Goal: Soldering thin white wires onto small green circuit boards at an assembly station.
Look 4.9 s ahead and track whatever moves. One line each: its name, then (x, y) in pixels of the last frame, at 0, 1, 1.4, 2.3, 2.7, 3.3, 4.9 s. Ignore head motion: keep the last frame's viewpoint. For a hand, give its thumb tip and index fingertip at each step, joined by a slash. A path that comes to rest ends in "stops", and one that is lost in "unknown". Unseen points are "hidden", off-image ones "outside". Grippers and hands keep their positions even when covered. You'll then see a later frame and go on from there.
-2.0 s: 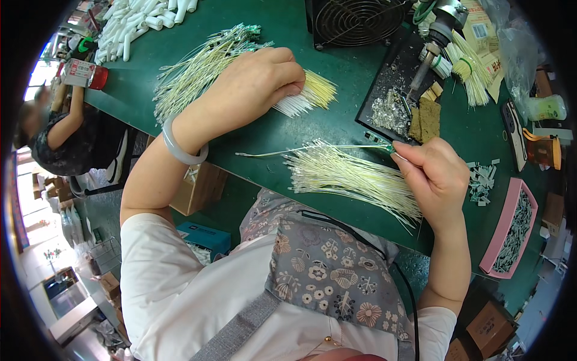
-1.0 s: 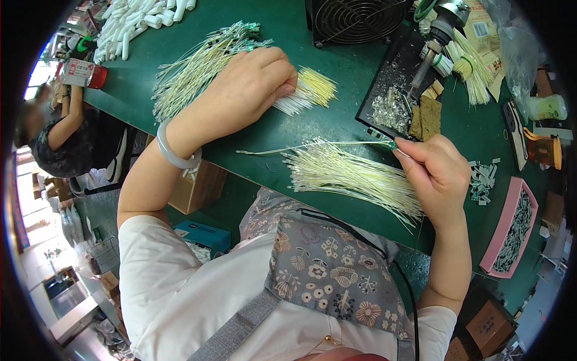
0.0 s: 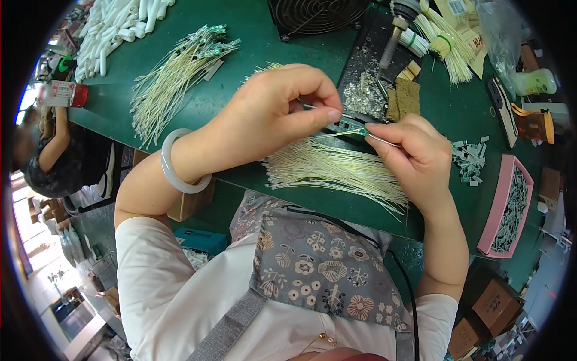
small green circuit board with long wire: (362, 132) (365, 114) (363, 107) (372, 94) (376, 89) (378, 84) (371, 91)
short white wire: (326, 111) (337, 109) (336, 102) (345, 91) (349, 86) (351, 82) (346, 88)
thin silver solder wire: (383, 141) (379, 123) (375, 118) (382, 104) (384, 97) (386, 94) (405, 90)
left hand: (329, 118)/(329, 109) (343, 118)/(341, 111) (344, 109)/(340, 103) unknown
right hand: (371, 141)/(373, 130) (374, 128)/(378, 120) (375, 127)/(379, 124) (383, 115)/(386, 113) (387, 107)/(390, 105) (387, 102)/(390, 103) (408, 99)/(410, 97)

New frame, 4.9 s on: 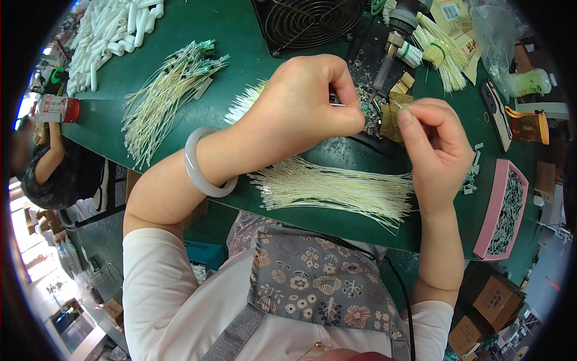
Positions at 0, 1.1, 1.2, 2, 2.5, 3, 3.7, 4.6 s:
small green circuit board with long wire: (364, 106) (367, 104) (361, 103) (142, 67) hidden hidden hidden hidden
thin silver solder wire: (399, 106) (379, 109) (389, 106) (411, 131) hidden hidden hidden hidden
brown cleaning sponge: (393, 117) (393, 117) (393, 117) (397, 109) (377, 92) (358, 89) (386, 76) (403, 100)
left hand: (347, 113)/(339, 106) (346, 111)/(340, 103) (340, 111)/(335, 104) (136, 77)/(124, 80) (168, 58)/(159, 51) (195, 79)/(186, 66) (277, 173)/(277, 164) (289, 178)/(290, 175)
right hand: (402, 115)/(404, 113) (384, 119)/(391, 117) (391, 119)/(398, 116) (403, 132)/(410, 116) (398, 93)/(392, 96) (371, 131)/(369, 114) (413, 86)/(412, 87) (420, 110)/(419, 106)

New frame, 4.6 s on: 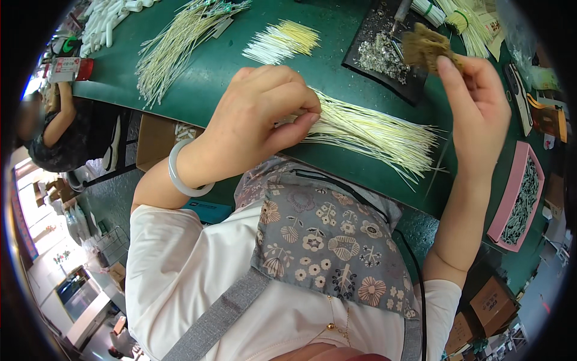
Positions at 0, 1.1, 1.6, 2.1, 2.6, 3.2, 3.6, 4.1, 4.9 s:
thin silver solder wire: hidden hidden hidden hidden hidden hidden (433, 93) (458, 99) (444, 101)
brown cleaning sponge: (427, 49) (445, 79) stops
small green circuit board: hidden hidden hidden hidden (453, 109) (402, 97) (421, 86) (425, 84) (417, 88)
left hand: (306, 116)/(308, 112) (317, 122)/(322, 110) (323, 124)/(330, 113) (323, 138)/(329, 124) (319, 122)/(326, 105) (315, 107)/(318, 90) (268, 39)/(266, 32) (275, 43)/(273, 37) (270, 46)/(267, 40)
right hand: (444, 61)/(442, 60) (368, 126)/(365, 118) (460, 82)/(467, 79) (465, 116)/(465, 114) (460, 115)/(464, 110) (414, 107)/(417, 97) (431, 96)/(430, 90) (435, 92)/(436, 86) (428, 96)/(428, 89)

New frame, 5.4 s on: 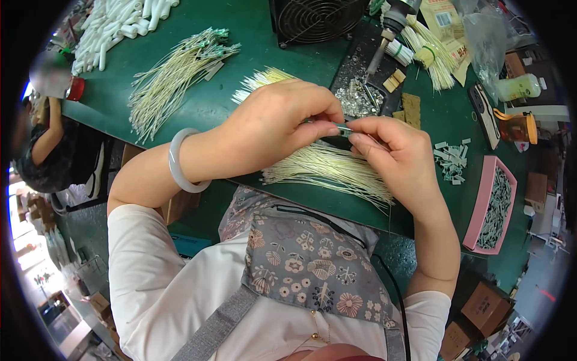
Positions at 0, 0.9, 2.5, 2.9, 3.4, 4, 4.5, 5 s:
thin silver solder wire: (368, 147) (383, 131) (371, 114) (369, 105) (369, 99) (374, 107) (369, 101) (374, 115)
small green circuit board: (343, 129) (353, 124) (362, 101) (363, 94) (366, 90) (359, 97) (365, 92) (367, 90)
short white wire: (343, 128) (330, 126) (356, 102) hidden hidden hidden hidden hidden
left hand: (326, 130)/(330, 117) (337, 126)/(336, 122) (341, 109)/(335, 102) (344, 103)/(337, 95) (341, 99)/(338, 91) (340, 105)/(331, 97) (346, 100)/(337, 93) (344, 98)/(338, 91)
right hand: (353, 140)/(352, 124) (361, 128)/(354, 114) (369, 121)/(377, 116) (371, 111)/(377, 110) (372, 107)/(378, 106) (380, 118)/(387, 114) (373, 111)/(380, 107) unknown

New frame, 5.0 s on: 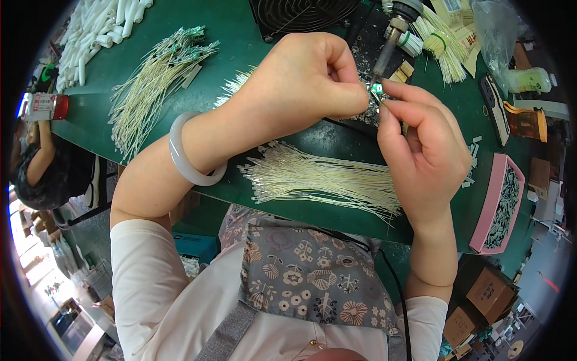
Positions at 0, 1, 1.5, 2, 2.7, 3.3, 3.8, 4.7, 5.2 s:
thin silver solder wire: (385, 119) (392, 149) (377, 164) (418, 146) (390, 173) (395, 152) (393, 156) (389, 150) (387, 146)
small green circuit board: (376, 88) (361, 119) (357, 141) (391, 129) (361, 183) (372, 160) (363, 165) (364, 133) (361, 129)
short white wire: hidden hidden (329, 143) (365, 135) (353, 193) (371, 168) (352, 187) hidden hidden
long pale yellow-white wire: hidden hidden hidden hidden (310, 148) (348, 135) (312, 144) (358, 129) (353, 126)
left hand: (349, 97)/(341, 89) (335, 126)/(327, 120) (333, 144)/(327, 139) (296, 151)/(298, 141) (232, 134)/(233, 123) (334, 143)/(329, 139) (340, 151)/(338, 141) (351, 140)/(345, 135) (345, 137)/(338, 132)

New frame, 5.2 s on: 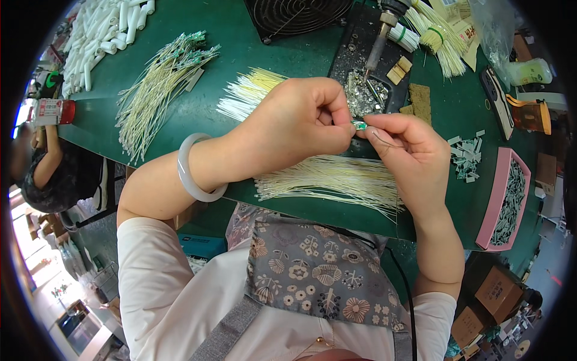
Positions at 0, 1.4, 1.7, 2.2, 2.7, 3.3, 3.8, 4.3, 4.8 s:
thin silver solder wire: (386, 142) (376, 97) (375, 96) (374, 104) (369, 102) (367, 103) (371, 102) (375, 96) (373, 106)
small green circuit board: (360, 125) (369, 83) (368, 81) (363, 92) (360, 96) (361, 97) (364, 94) (370, 89) (363, 97)
long pale yellow-white wire: (352, 124) hidden hidden hidden hidden (328, 99) (331, 92) (333, 105) (335, 119)
left hand: (345, 135)/(337, 129) (351, 91)/(339, 87) (349, 90)/(336, 87) (342, 103)/(333, 96) (341, 107)/(331, 101) (343, 102)/(333, 96) (345, 100)/(334, 95) (349, 95)/(337, 90) (340, 105)/(333, 99)
right hand: (366, 133)/(366, 117) (377, 106)/(387, 108) (376, 104)/(386, 107) (377, 111)/(383, 113) (373, 111)/(378, 112) (370, 110)/(378, 113) (374, 109)/(380, 110) (378, 103)/(383, 103) (377, 115)/(382, 112)

